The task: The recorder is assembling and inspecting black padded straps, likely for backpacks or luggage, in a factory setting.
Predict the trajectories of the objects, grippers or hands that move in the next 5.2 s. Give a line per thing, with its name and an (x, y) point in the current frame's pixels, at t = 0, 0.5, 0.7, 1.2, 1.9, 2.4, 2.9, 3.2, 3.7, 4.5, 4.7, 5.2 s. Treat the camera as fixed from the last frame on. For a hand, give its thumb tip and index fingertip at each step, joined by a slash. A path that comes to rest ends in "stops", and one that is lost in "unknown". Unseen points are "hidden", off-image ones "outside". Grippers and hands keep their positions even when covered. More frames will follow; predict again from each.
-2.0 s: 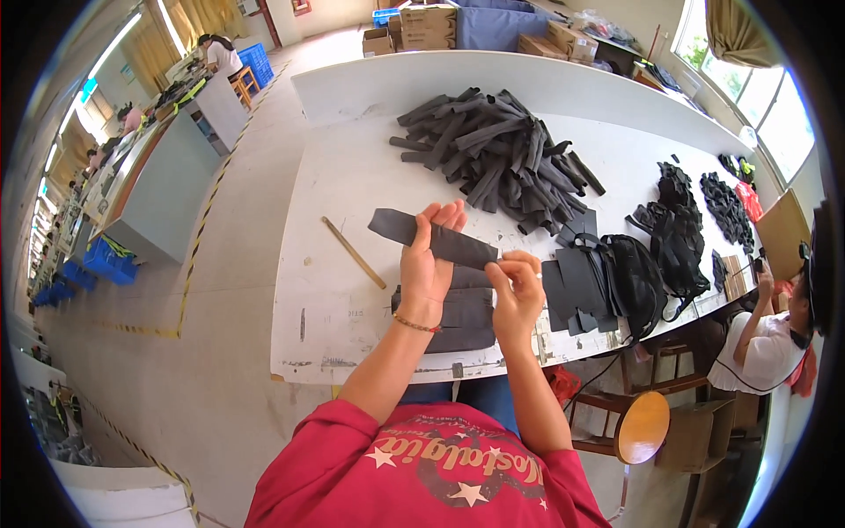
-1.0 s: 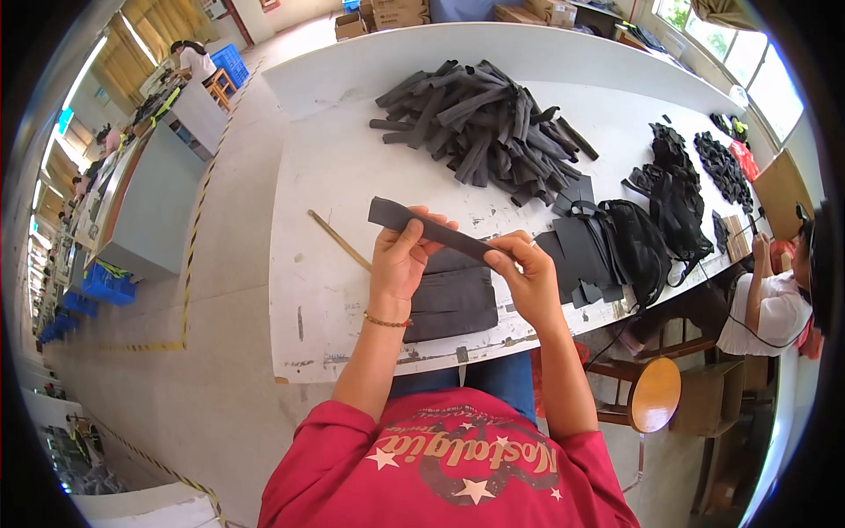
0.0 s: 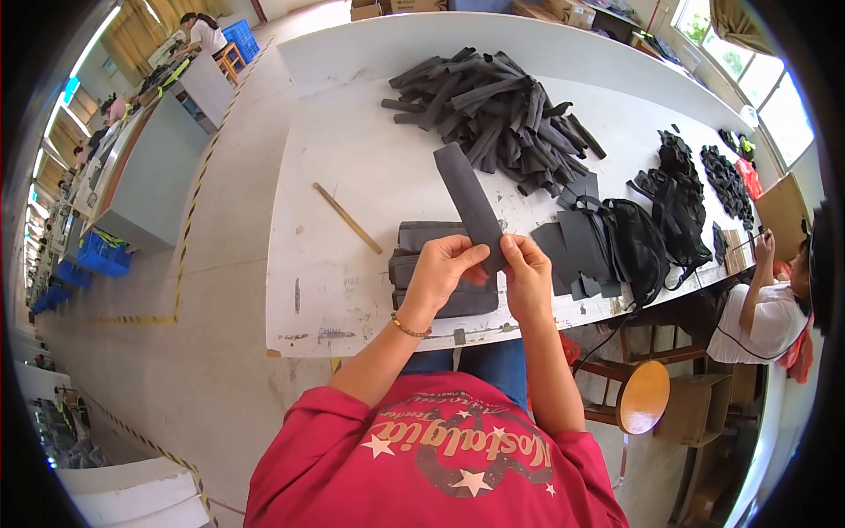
dark gray padded strap: (471, 206) (468, 215) (452, 226) (448, 240) stops
heap of dark gray fabric sleeves: (490, 114) (490, 114) (490, 114) (490, 114) (491, 115) (472, 137) stops
dark gray fabric sleeve: hidden hidden hidden hidden hidden hidden hidden hidden (453, 178) (462, 201) stops
black foam insert strip: hidden hidden hidden hidden hidden hidden (552, 252) (551, 259) (550, 246) (522, 250) (526, 247) (523, 236)
dark gray fabric sleeve: hidden hidden hidden hidden (481, 104) (477, 120) (473, 127) stops
left hand: (483, 246)/(480, 257) (441, 196)/(446, 197) (418, 208)/(416, 208) (407, 221)/(397, 208) (416, 86)/(402, 76) (443, 116)/(439, 105) (506, 162)/(493, 153) (490, 172)/(480, 166) (462, 176)/(466, 183) (472, 189)/(475, 193) (477, 193)/(483, 197) (476, 193)/(476, 189)
right hand: (509, 239)/(498, 237) (504, 242)/(500, 240) (498, 222)/(498, 219) (527, 186)/(537, 181) (552, 132)/(562, 135) (508, 174)/(523, 179) (552, 248)/(561, 249) (545, 267)/(551, 261) (536, 251)/(552, 239) (520, 260)/(523, 241) (528, 255)/(529, 237) (535, 250)/(536, 231)

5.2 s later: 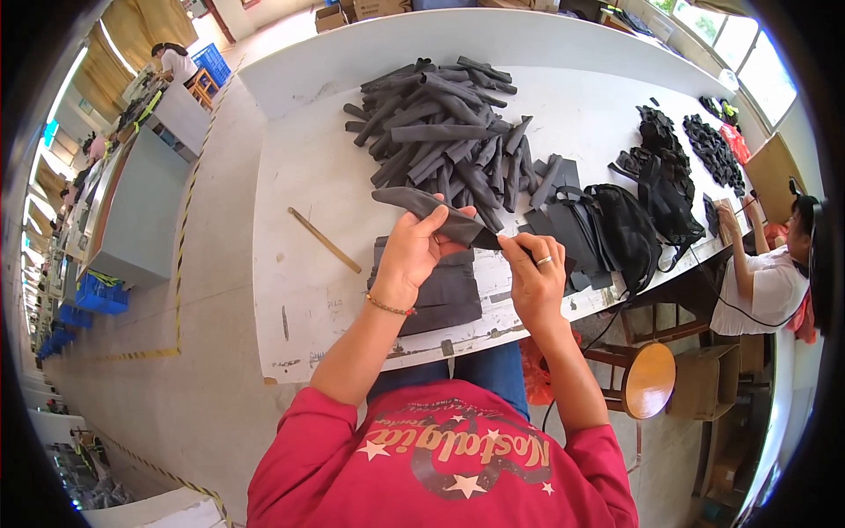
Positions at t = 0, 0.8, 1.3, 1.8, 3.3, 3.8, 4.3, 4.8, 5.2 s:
dark gray fabric sleeve: (432, 213) (405, 218) (410, 218) (413, 225) (438, 249) (418, 250) (430, 253) stops
black foam insert strip: (495, 243) (470, 254) (470, 256) (469, 248) hidden hidden hidden hidden hidden
left hand: (441, 204)/(442, 199) (458, 223)/(475, 222) (453, 224)/(473, 222) (428, 211)/(451, 206) (399, 224)/(412, 219) (375, 235)/(364, 222) (412, 194)/(412, 191) (452, 121)/(444, 151) (432, 130)/(435, 143)
right hand: (510, 256)/(508, 237) (471, 272)/(478, 255) (480, 274)/(484, 261) (478, 262)/(480, 255) (494, 254)/(495, 255) (460, 236)/(461, 236) (524, 256)/(536, 250) (535, 278)/(533, 268) (528, 263)/(536, 257)

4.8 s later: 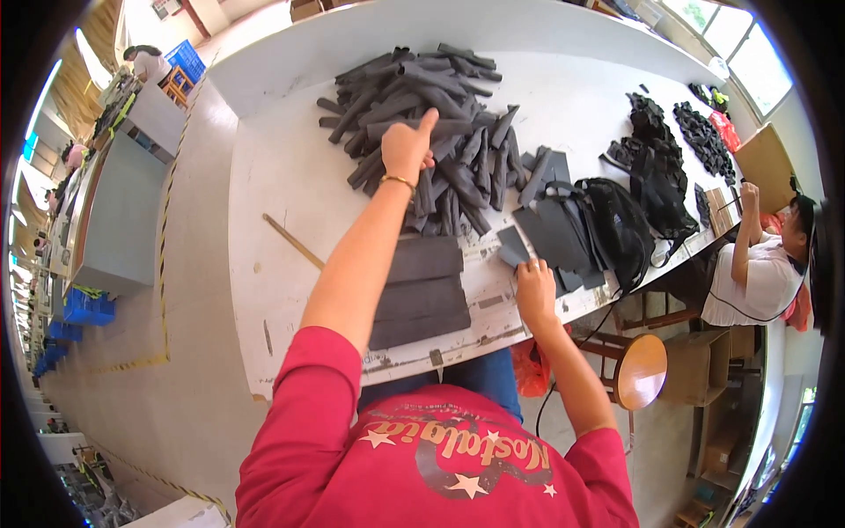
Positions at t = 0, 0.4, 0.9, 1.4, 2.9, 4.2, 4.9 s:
dark gray fabric sleeve: (420, 129) (418, 130) (415, 194) (399, 220) (401, 219) (376, 233) (378, 248)
black foam insert strip: (520, 256) (522, 251) (477, 252) (482, 267) (502, 260) (463, 266) hidden
left hand: (435, 114)/(427, 147) (413, 124)/(417, 137) (415, 196)/(427, 188) (407, 216)/(423, 213) (429, 232)/(430, 202) (396, 214)/(422, 196) (407, 231)/(434, 219)
right hand: (526, 278)/(523, 267) (520, 267)/(529, 261) (470, 263)/(483, 234) (476, 279)/(481, 254) (475, 269)/(486, 238) (464, 277)/(467, 272) (439, 276)/(448, 265)

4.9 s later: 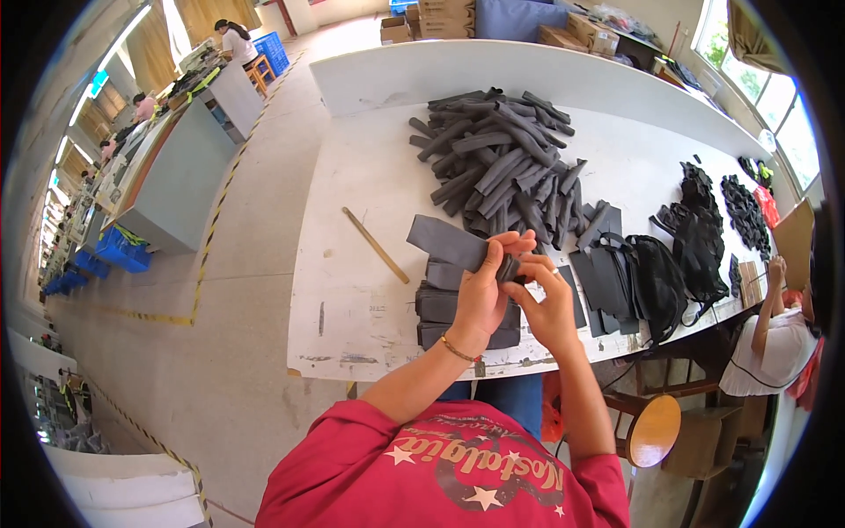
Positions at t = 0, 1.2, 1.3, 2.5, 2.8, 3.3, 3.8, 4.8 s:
dark gray fabric sleeve: (463, 249) (480, 274) (480, 274) (470, 272) stops
dark gray fabric sleeve: hidden hidden hidden hidden hidden (491, 211) (545, 254) (502, 252)
black foam insert strip: hidden (571, 297) (571, 297) (561, 294) (559, 296) (590, 289) (603, 315) (564, 293)
left hand: (491, 240)/(513, 235) (460, 246)/(475, 243) (461, 246)/(475, 244) (492, 168)/(487, 168) (494, 192)/(488, 186) (496, 214)/(495, 209) (556, 256)/(560, 253) (508, 253)/(514, 237)
right hand: (508, 285)/(518, 276) (523, 290)/(526, 295) (523, 290)/(525, 296) (560, 307)/(564, 302) (562, 312)/(563, 312) (576, 296)/(588, 292) (593, 312)/(603, 312) (562, 303)/(566, 286)

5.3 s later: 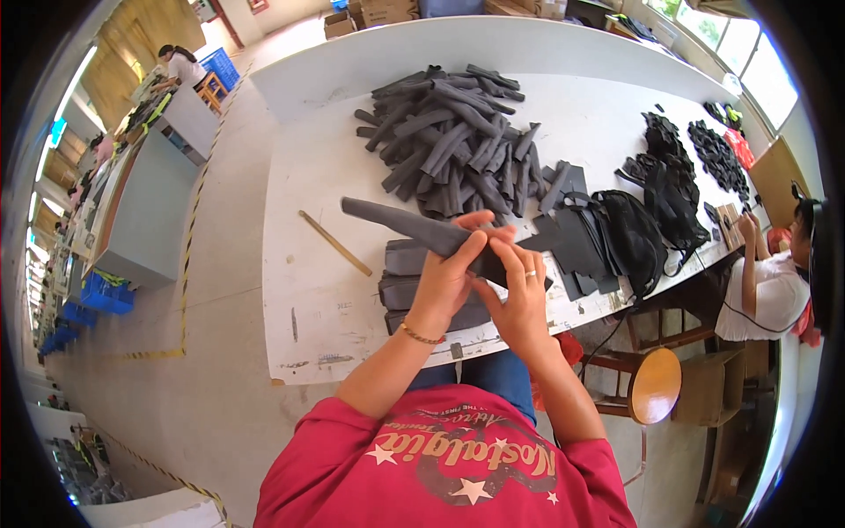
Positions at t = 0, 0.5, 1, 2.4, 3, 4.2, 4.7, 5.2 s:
dark gray fabric sleeve: (412, 226) (412, 228) (396, 227) (420, 232) (438, 252) (430, 256) stops
black foam insert strip: (498, 264) (467, 265) (461, 268) hidden hidden hidden hidden hidden
dark gray fabric sleeve: hidden hidden hidden hidden hidden (449, 151) (453, 173) (450, 211)
black foam insert strip: hidden hidden hidden hidden hidden (526, 263) (543, 240) (516, 261)
left hand: (478, 232)/(487, 213) (452, 225)/(471, 222) (447, 231)/(469, 228) (425, 214)/(452, 200) (401, 236)/(411, 228) (436, 139)/(428, 136) (444, 174)/(445, 177) (450, 205)/(456, 206)
right hand: (483, 280)/(498, 241) (461, 270)/(466, 251) (457, 274)/(462, 258) (487, 260)/(497, 261) (493, 265)/(497, 262) (531, 271)/(531, 262) (548, 250)/(550, 242) (511, 278)/(523, 262)

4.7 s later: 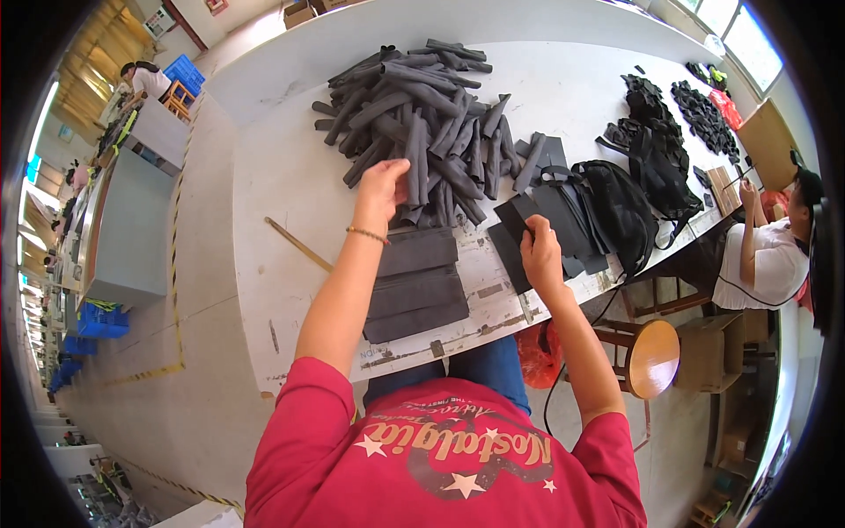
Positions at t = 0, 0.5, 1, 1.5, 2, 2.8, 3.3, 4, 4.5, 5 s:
dark gray fabric sleeve: (417, 160) (414, 204) (416, 218) (395, 222) (375, 230) (389, 236) (390, 229) (408, 253) (395, 244) (382, 246)
black foam insert strip: (522, 223) (489, 256) (483, 259) (488, 263) (454, 265) (451, 260) hidden hidden hidden hidden
left hand: (407, 162)/(408, 165) (412, 199)/(420, 199) (413, 209)/(427, 208) (413, 229)/(410, 198) (432, 229)/(453, 222) (404, 225)/(427, 210) (405, 216)/(430, 196) (363, 234)/(367, 220) (357, 232)/(370, 210) (370, 227)/(387, 215)
right hand: (528, 234)/(529, 225) (485, 273)/(496, 257) (481, 268)/(479, 250) (462, 273)/(473, 235) (456, 282)/(465, 266) (457, 269)/(460, 265) (448, 253)/(454, 249) (463, 261)/(471, 257) (459, 260)/(461, 251) (461, 264)/(462, 256)

